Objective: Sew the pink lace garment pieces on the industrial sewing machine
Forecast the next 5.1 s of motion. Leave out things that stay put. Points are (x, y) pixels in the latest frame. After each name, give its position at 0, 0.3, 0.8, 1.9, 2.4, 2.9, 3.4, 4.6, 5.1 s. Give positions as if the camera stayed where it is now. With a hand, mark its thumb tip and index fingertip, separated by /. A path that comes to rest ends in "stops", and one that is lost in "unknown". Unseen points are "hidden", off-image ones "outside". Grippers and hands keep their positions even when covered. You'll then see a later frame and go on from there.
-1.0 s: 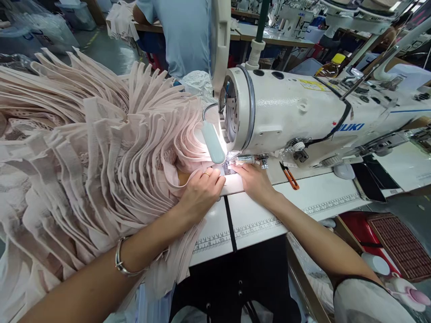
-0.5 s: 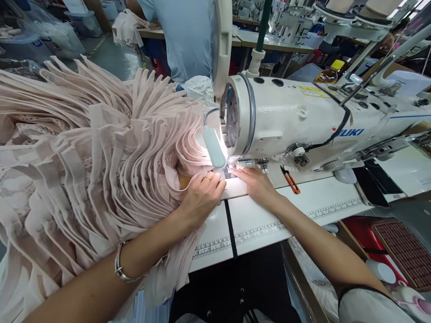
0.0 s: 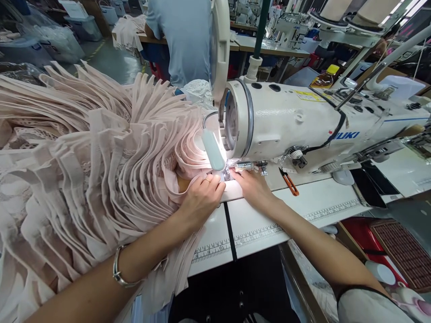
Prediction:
stack of pink lace garment pieces: (128, 172) (128, 171) (128, 171) (125, 168) (122, 165) (122, 165) (121, 167) (120, 170) (117, 168)
left hand: (214, 185)/(217, 193) (214, 186)/(217, 193) (214, 185)/(216, 193) (223, 198)/(230, 192) (219, 193)/(227, 185) (218, 191)/(230, 182) (224, 196)/(232, 187) (228, 192)/(235, 185) (226, 190)/(233, 182)
right hand: (245, 179)/(228, 172) (244, 180)/(228, 172) (243, 180)/(228, 171) (246, 183)/(242, 187) (249, 179)/(243, 180) (238, 183)/(235, 179) (235, 190)/(234, 187) (242, 180)/(226, 175) (243, 180)/(228, 174)

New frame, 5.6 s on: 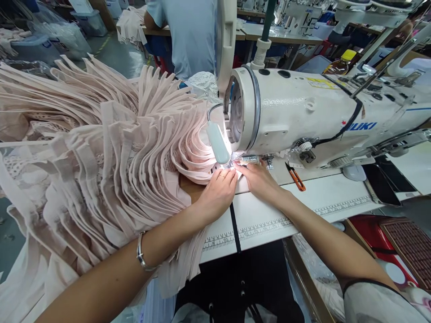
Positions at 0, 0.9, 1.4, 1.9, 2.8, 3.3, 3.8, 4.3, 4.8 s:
left hand: (231, 182)/(238, 176) (225, 177)/(226, 178) (230, 173)/(225, 175) (229, 180)/(227, 187) (224, 181)/(230, 178) (227, 180)/(230, 175) (224, 175)/(226, 176) (228, 177)/(225, 171) (229, 171)/(227, 163)
right hand: (246, 175)/(231, 166) (247, 175)/(231, 172) (243, 175)/(235, 175) (239, 174)/(238, 183) (246, 179)/(233, 183) (248, 180)/(232, 179) (248, 177)/(230, 172) (247, 173)/(236, 165) (248, 171)/(237, 173)

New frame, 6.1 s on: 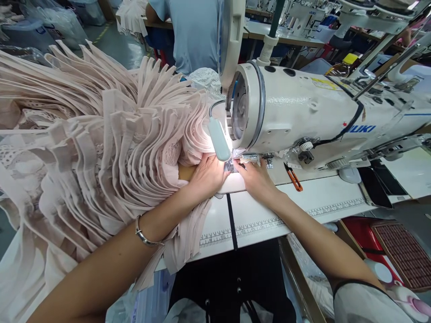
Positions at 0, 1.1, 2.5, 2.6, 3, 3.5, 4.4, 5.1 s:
stack of pink lace garment pieces: (127, 154) (116, 156) (127, 150) (127, 151) (126, 156) stops
orange thread snips: (293, 178) (293, 178) (289, 173) (285, 169) (287, 173) stops
left hand: (226, 170)/(226, 161) (211, 168)/(211, 177) (211, 186)/(217, 186) (212, 183)/(221, 181) (227, 189)/(235, 180) (225, 186)/(232, 179) (225, 192)/(236, 180) (225, 181)/(227, 187)
right hand: (246, 172)/(231, 164) (238, 170)/(234, 164) (298, 163)/(287, 164) (289, 163)/(281, 161) (245, 174)/(243, 176) (249, 172)/(246, 170) (241, 174)/(238, 176) (240, 177)/(232, 174)

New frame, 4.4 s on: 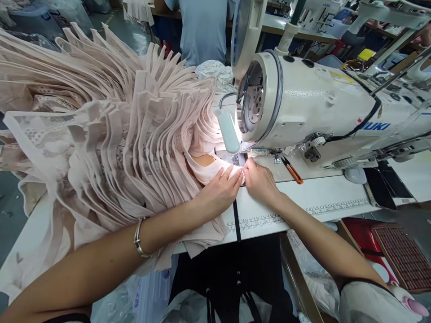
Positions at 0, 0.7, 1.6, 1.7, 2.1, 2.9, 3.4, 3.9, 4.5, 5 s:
left hand: (230, 185)/(241, 174) (230, 175)/(232, 181) (236, 176)/(242, 173) (236, 175)/(241, 172) (234, 174)/(241, 170) (228, 168)/(229, 173) (229, 169)/(234, 168) (232, 172)/(229, 181) (230, 174)/(232, 176) (229, 172)/(233, 174)
right hand: (246, 169)/(243, 171) (245, 171)/(237, 169) (251, 168)/(237, 161) (252, 168)/(237, 161) (253, 169)/(236, 161) (252, 168)/(237, 166) (251, 168)/(239, 168) (244, 169)/(243, 177) (251, 174)/(238, 177) (251, 174)/(239, 176)

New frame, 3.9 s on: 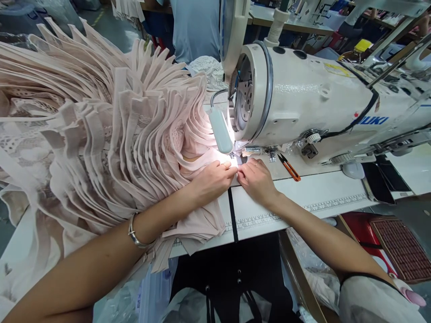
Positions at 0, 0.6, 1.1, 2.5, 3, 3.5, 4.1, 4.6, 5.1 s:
left hand: (228, 172)/(225, 181) (226, 174)/(228, 175) (225, 172)/(229, 174) (224, 161)/(223, 166) (226, 163)/(226, 159) (225, 163)/(226, 155) (226, 164)/(225, 155) (214, 155)/(222, 155) (221, 145)/(226, 148)
right hand: (240, 168)/(239, 176) (247, 173)/(235, 177) (248, 173)/(235, 176) (245, 162)/(234, 157) (250, 164)/(235, 159) (248, 165)/(232, 156) (250, 167)/(233, 158) (247, 167)/(232, 159) (240, 164)/(235, 160)

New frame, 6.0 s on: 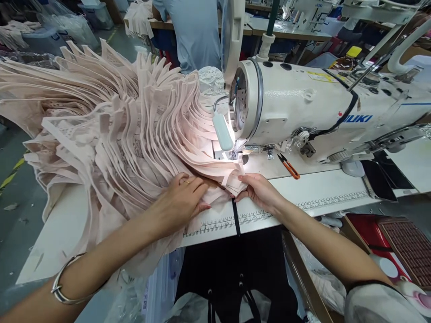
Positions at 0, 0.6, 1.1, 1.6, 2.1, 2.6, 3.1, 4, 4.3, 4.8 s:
left hand: (208, 198)/(206, 195) (213, 171)/(214, 176) (219, 166)/(218, 172) (223, 158)/(217, 169) (223, 165)/(231, 163) (225, 170)/(226, 172) (233, 177)/(224, 175) (226, 175)/(233, 175) (227, 180)/(236, 172) (232, 184)/(240, 174)
right hand: (234, 175)/(233, 184) (237, 177)/(232, 176) (237, 165)/(235, 172) (231, 171)/(228, 173) (239, 170)/(236, 178) (247, 178)/(236, 178) (245, 178)/(238, 180) (263, 156)/(265, 158) (247, 166)/(246, 170) (254, 166)/(249, 170)

